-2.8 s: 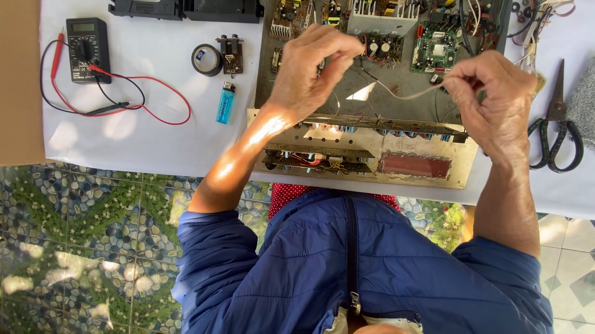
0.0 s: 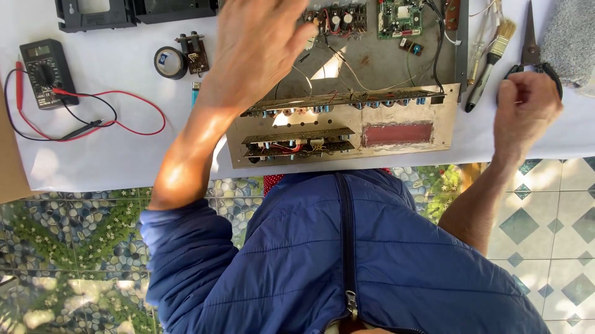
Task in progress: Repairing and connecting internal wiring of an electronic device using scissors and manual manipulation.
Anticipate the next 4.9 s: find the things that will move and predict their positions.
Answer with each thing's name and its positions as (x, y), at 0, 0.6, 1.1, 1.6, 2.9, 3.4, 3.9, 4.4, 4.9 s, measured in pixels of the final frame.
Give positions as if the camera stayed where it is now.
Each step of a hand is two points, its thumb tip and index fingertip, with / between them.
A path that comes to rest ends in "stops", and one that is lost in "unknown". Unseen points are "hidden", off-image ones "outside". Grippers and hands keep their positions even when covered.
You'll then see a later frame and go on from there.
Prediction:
clear-handled tester screwdriver: (478, 58) (478, 58) (489, 39) (482, 25) hidden hidden hidden outside outside
right hand: (516, 82)/(511, 79) (498, 71)/(497, 70) (512, 69)/(512, 68) (524, 20)/(515, 24) unknown

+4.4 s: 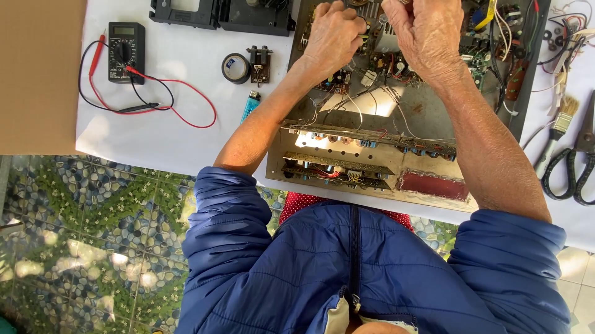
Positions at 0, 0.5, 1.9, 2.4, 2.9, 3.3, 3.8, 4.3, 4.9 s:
clear-handled tester screwdriver: (390, 13) (392, 16) (385, 21) (383, 22) (382, 22) (384, 21) (388, 19) (390, 17) (394, 13)
right hand: outside/(408, 18) (394, 6)/(406, 18) (382, 13)/(384, 18) (377, 17)/(378, 19) (379, 17)/(381, 22) (386, 13)/(388, 18) (388, 9)/(393, 10) (391, 7)/(395, 10) (393, 3)/(400, 8)

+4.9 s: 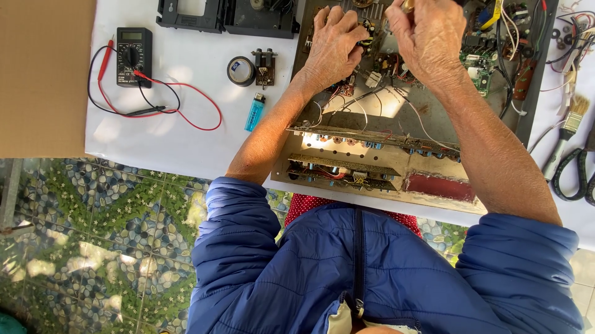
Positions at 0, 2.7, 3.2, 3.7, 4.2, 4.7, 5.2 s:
clear-handled tester screwdriver: (397, 15) hidden hidden outside outside outside outside
left hand: (355, 43)/(362, 38) (374, 32)/(393, 9) (378, 30)/(388, 21) (377, 29)/(394, 15) (379, 30)/(393, 16) (378, 29)/(391, 16) (381, 33)/(392, 16)

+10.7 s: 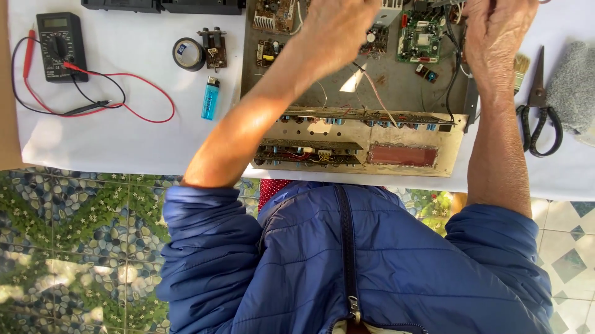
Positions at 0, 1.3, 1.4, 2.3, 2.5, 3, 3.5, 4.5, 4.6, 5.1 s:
clear-handled tester screwdriver: hidden (440, 28) (419, 36) (431, 33) (432, 30) (433, 32) (426, 28) (411, 33) (412, 32) (388, 34)
thin white wire: (377, 96) (396, 105) (395, 104) (388, 92) (373, 67) (358, 58) (373, 84) (347, 113) (349, 113) hidden
right hand: outside/(477, 6) (458, 14)/(454, 14) (430, 26)/(430, 26) (450, 25)/(443, 25) (457, 23)/(449, 22) (457, 24)/(450, 22) (446, 20)/(443, 17) (422, 38)/(422, 28) (423, 36)/(423, 26) (400, 35)/(399, 26)

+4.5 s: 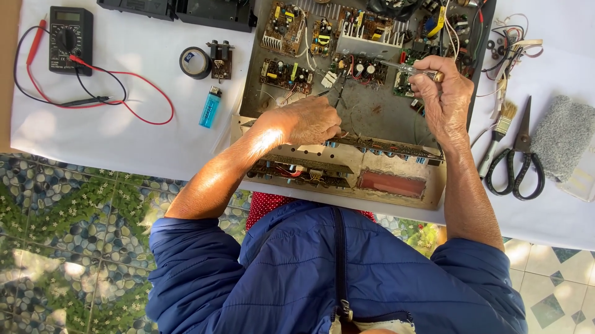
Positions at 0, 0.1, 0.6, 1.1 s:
clear-handled tester screwdriver: (409, 69) (410, 68) (388, 67) (378, 63)
left hand: (339, 129)/(312, 130) (339, 129)/(313, 132) (347, 143)/(314, 144) (345, 130)/(309, 139)
right hand: (419, 74)/(419, 65) (420, 72)/(420, 64) (398, 69)/(398, 61) (384, 67)/(384, 57)

